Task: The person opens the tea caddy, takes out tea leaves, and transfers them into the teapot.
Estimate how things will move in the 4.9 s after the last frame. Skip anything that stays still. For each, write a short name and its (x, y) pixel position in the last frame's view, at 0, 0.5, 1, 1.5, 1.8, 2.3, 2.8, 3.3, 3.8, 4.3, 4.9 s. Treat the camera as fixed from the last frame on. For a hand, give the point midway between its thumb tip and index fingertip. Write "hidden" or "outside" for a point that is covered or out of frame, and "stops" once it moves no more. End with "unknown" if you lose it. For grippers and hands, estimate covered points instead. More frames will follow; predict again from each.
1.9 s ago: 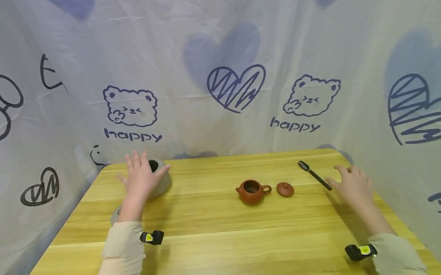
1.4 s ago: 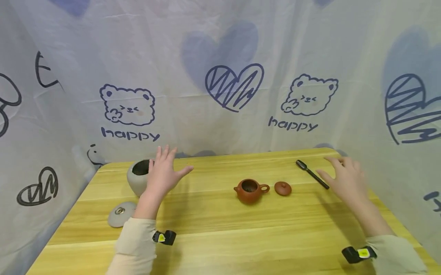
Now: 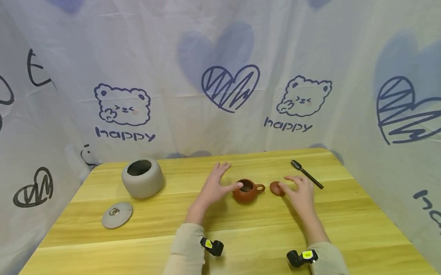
small reddish-brown clay teapot lid: (278, 188) (278, 188) (277, 188) (278, 186) (277, 183) (267, 178) (254, 180) (245, 182) stops
left hand: (234, 171) (240, 181) stops
right hand: (278, 178) (275, 181) (274, 181) (275, 179) (274, 178) (264, 174) (251, 176) (244, 177) (242, 179) (243, 180) (249, 176)

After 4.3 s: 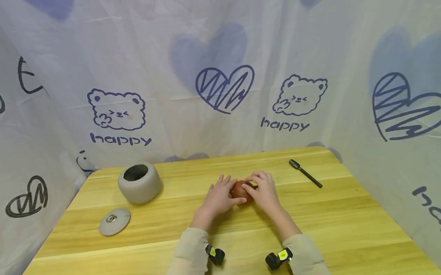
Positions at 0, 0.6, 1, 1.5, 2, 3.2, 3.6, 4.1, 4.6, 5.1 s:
left hand: (239, 186) (231, 181) (221, 185) (199, 196) (169, 209) (125, 211) (122, 211) (122, 213) stops
right hand: (241, 181) (247, 178) (248, 178) (240, 187) (221, 196) (175, 188) (163, 181) (151, 174) unknown

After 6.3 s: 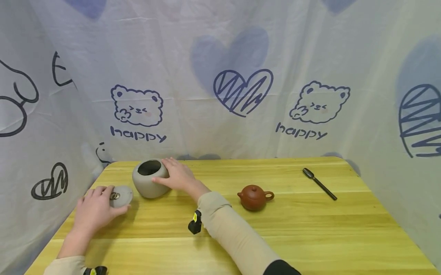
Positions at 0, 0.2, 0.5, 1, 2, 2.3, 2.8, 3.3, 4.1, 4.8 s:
gray tea caddy lid with metal ring: (118, 197) (118, 194) (116, 187) (121, 174) (142, 163) (145, 163) (147, 164) (148, 165) stops
left hand: (126, 193) (125, 189) (124, 183) (129, 170) (148, 161) (150, 161) (153, 161) (154, 162) (153, 163) (147, 166)

